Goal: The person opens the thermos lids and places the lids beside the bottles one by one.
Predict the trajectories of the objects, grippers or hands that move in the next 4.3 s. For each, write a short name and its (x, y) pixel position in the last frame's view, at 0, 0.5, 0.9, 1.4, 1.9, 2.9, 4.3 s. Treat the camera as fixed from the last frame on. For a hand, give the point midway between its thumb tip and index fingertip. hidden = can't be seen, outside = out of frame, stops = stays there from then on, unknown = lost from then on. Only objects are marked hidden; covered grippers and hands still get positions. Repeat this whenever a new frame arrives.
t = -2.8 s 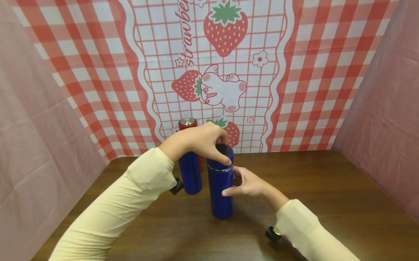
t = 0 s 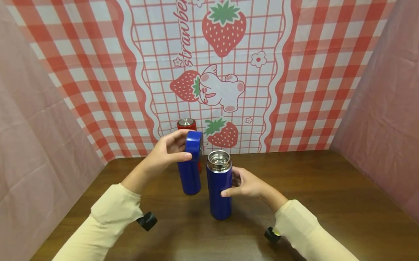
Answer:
wide blue thermos bottle: (220, 191) (219, 190) (223, 190) (252, 183) (276, 169) (298, 167) (299, 166)
blue thermos lid: (194, 146) (173, 173) (168, 196) (158, 214) (149, 217) (145, 221) (144, 224)
left hand: (200, 143) (180, 172) (176, 195) (167, 212) (159, 215) (157, 219) (171, 158)
right hand: (222, 183) (222, 182) (227, 185) (258, 177) (282, 162) (304, 158) (305, 158)

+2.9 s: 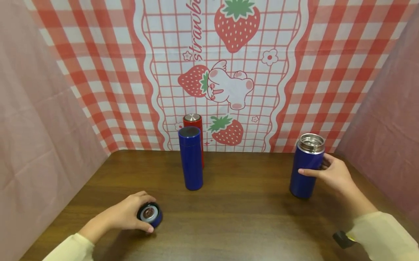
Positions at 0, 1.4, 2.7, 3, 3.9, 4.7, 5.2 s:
slim blue thermos bottle: (192, 165) (192, 165) (193, 165) (193, 165) (201, 181) (217, 195) (226, 200)
blue thermos lid: (190, 135) (190, 135) (191, 135) (191, 135) (201, 147) (220, 163) (227, 164)
left hand: (160, 213) (176, 153) (199, 133) (199, 133) (211, 146) (229, 162) (235, 164)

